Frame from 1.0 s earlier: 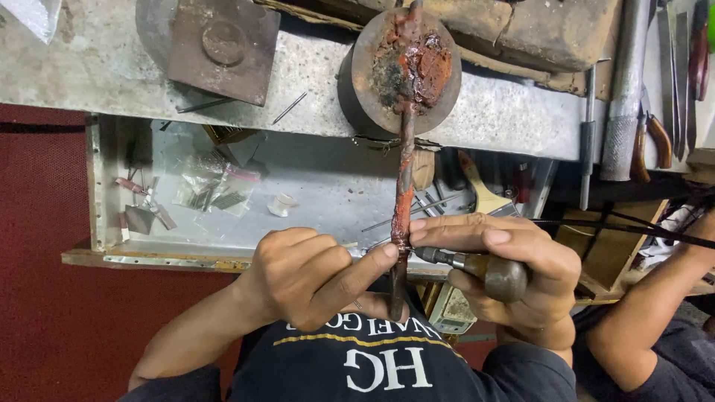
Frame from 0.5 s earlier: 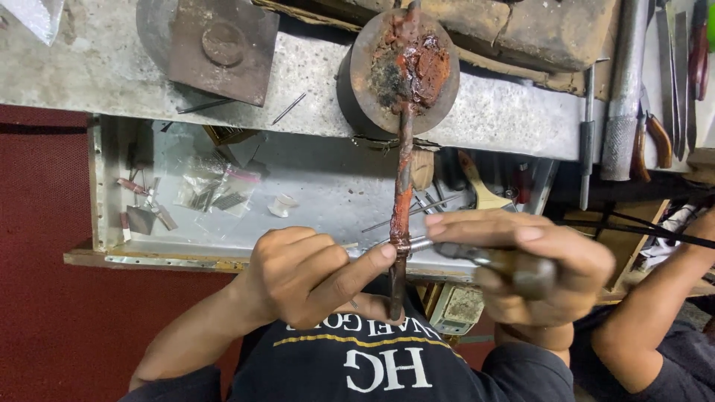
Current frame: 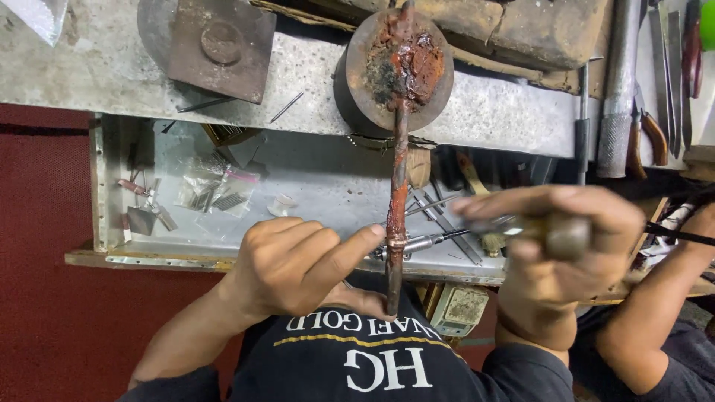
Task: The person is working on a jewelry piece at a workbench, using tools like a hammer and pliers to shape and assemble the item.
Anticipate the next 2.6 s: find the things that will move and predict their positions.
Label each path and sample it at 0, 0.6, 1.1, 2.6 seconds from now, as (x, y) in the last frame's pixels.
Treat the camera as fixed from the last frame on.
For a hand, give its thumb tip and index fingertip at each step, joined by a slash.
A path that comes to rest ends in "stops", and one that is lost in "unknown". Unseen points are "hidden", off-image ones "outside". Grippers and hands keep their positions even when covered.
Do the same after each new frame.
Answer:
graver with round wooden handle: (538, 231) (472, 251) (472, 253) (597, 150)
right hand: (522, 246)/(553, 198) (454, 265)/(478, 218) (452, 266)/(476, 219) (563, 143)/(623, 117)

